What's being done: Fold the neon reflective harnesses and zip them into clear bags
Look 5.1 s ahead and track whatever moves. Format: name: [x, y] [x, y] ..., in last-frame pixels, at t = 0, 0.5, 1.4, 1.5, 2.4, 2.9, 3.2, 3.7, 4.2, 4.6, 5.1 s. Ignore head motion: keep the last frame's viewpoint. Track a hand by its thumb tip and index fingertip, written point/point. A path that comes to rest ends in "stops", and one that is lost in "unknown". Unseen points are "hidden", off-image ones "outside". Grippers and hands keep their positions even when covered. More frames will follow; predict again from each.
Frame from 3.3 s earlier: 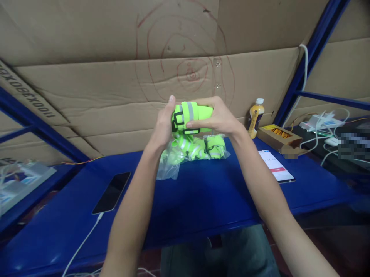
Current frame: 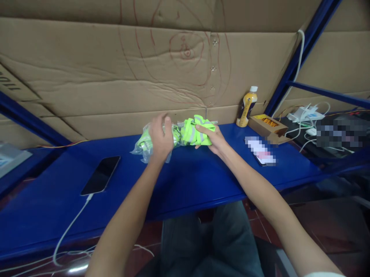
neon reflective harness: [197, 132] [207, 127] [203, 130] [203, 130] [197, 133] [194, 135] [193, 139] [197, 142] [193, 144] [194, 142] [196, 136]
clear zip bag: [158, 148] [159, 134] [179, 134] [179, 134] [174, 139] [174, 140] [174, 141] [177, 145] [176, 150] [179, 153] [181, 143]
left hand: [169, 119]/[169, 113] [174, 134]/[157, 116] [192, 141]/[185, 122] [191, 142]/[186, 123] [194, 144]/[191, 131] [191, 146]/[188, 129] [193, 148]/[189, 133] [195, 151]/[195, 135] [199, 155]/[194, 138] [201, 155]/[192, 136] [199, 151]/[191, 124]
right hand: [194, 127]/[195, 126] [205, 120]/[205, 121] [197, 128]/[197, 124] [197, 129]/[197, 124] unknown

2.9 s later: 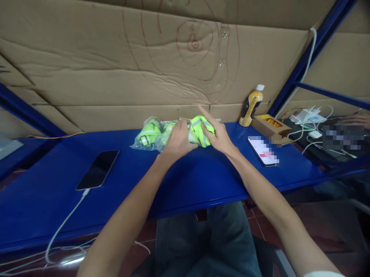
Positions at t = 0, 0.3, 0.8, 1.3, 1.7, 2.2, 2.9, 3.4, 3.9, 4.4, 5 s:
neon reflective harness: [199, 132] [198, 135] [201, 139] [197, 141] [198, 139] [200, 133] [198, 131] [198, 134] [194, 136] [189, 139] [185, 149]
clear zip bag: [178, 135] [178, 137] [180, 141] [180, 146] [183, 149] [185, 139] [185, 137] [186, 138] [187, 138] [188, 139] [186, 147]
left hand: [194, 144]/[192, 126] [195, 146]/[193, 129] [198, 148]/[199, 132] [202, 152]/[198, 135] [204, 152]/[196, 133] [202, 149]/[196, 120] [197, 145]/[193, 127] [196, 147]/[195, 126] [197, 145]/[191, 126] [197, 145]/[196, 129] [202, 144]/[193, 126]
right hand: [202, 127]/[194, 115] [198, 132]/[193, 134] [198, 129]/[195, 132] [194, 130]/[197, 138] [195, 132]/[195, 133] [200, 121]/[200, 125] [198, 140]/[195, 117] [196, 132]/[196, 120] [196, 131]/[192, 126] [189, 141]/[193, 140] [194, 134]/[199, 132]

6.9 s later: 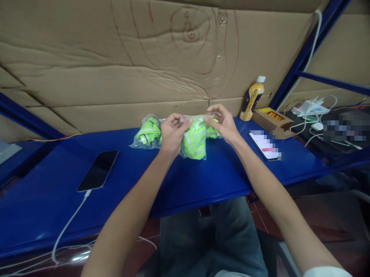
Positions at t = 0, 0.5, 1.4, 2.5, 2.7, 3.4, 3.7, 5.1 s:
clear zip bag: [194, 138] [197, 137] [193, 137] [198, 142] [196, 142] [196, 146] [196, 147] [194, 136]
left hand: [196, 121]/[183, 122] [193, 119]/[185, 119] [190, 116]/[190, 123] [202, 123]/[198, 125] [201, 124]/[200, 126] [194, 127]/[193, 127] [193, 127]/[194, 129] [188, 116]/[185, 123]
right hand: [202, 122]/[208, 115] [201, 121]/[203, 116] [199, 121]/[201, 121] [198, 126]/[200, 123] [196, 125]/[198, 125] [188, 123]/[199, 125] [189, 125]/[193, 127] [196, 127]/[200, 122]

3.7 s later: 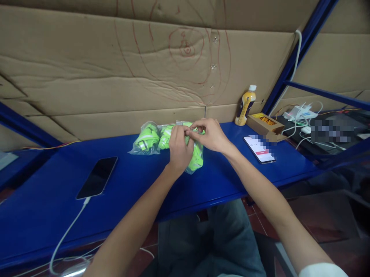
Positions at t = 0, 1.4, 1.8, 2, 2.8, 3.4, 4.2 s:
neon reflective harness: [193, 154] [191, 145] stops
clear zip bag: [193, 152] [191, 142] stops
left hand: [191, 134]/[192, 135] [186, 124]/[182, 130] [184, 124]/[178, 128] [181, 124]/[177, 126] [181, 126]/[180, 128] [184, 125]/[184, 127] [194, 128]/[189, 130]
right hand: [187, 132]/[190, 134] [193, 133]/[197, 128] [194, 130]/[197, 129] [194, 130]/[198, 129] [196, 126]/[198, 127] [196, 127]/[198, 127] [200, 125]/[201, 127]

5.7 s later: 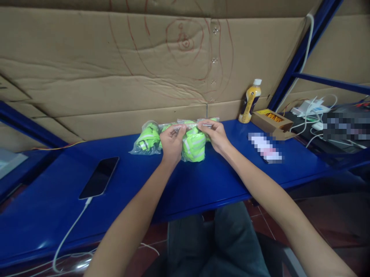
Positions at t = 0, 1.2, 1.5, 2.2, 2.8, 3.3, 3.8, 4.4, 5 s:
neon reflective harness: [194, 145] [195, 145] [198, 146] [198, 146] [198, 147] [186, 127] [239, 103] [225, 124] [224, 125]
clear zip bag: [194, 142] [195, 143] [198, 143] [198, 144] [198, 145] [185, 124] [240, 100] [225, 123] [224, 125]
left hand: [189, 125]/[186, 128] [190, 124]/[189, 129] [193, 126]/[192, 129] [196, 128]/[193, 130] [196, 128]/[194, 128] [184, 121]/[181, 123] [199, 146]/[197, 131] [194, 141]/[187, 127] [162, 132]/[148, 129]
right hand: [195, 127]/[198, 126] [195, 131]/[197, 127] [197, 131]/[199, 128] [195, 127]/[198, 130] [195, 127]/[198, 130] [191, 129]/[198, 121] [240, 111]/[240, 111] [227, 120]/[233, 114] [222, 126]/[228, 118]

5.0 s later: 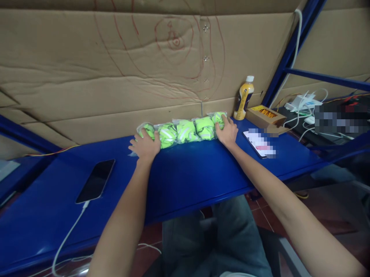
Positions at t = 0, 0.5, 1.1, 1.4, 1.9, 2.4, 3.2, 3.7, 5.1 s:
neon reflective harness: [219, 123] [202, 114] [187, 142] [183, 145] [184, 148] [183, 149] [184, 150] [188, 151] [188, 139]
clear zip bag: [219, 122] [200, 110] [190, 142] [185, 145] [186, 148] [184, 149] [184, 150] [187, 152] [190, 139]
left hand: [157, 132]/[144, 130] [192, 132]/[187, 124] [182, 148]/[186, 131] [194, 145]/[187, 149] [193, 142]/[190, 151] [191, 144]/[187, 154] [182, 135]/[184, 143] [187, 136]/[189, 144] [173, 129]/[174, 134]
right hand: [218, 124]/[223, 115] [207, 128]/[211, 108] [197, 131]/[202, 137] [190, 143]/[193, 139] [191, 140]/[195, 140] [189, 144]/[192, 145] [195, 155]/[181, 142] [191, 156]/[184, 146] [200, 152]/[195, 141]

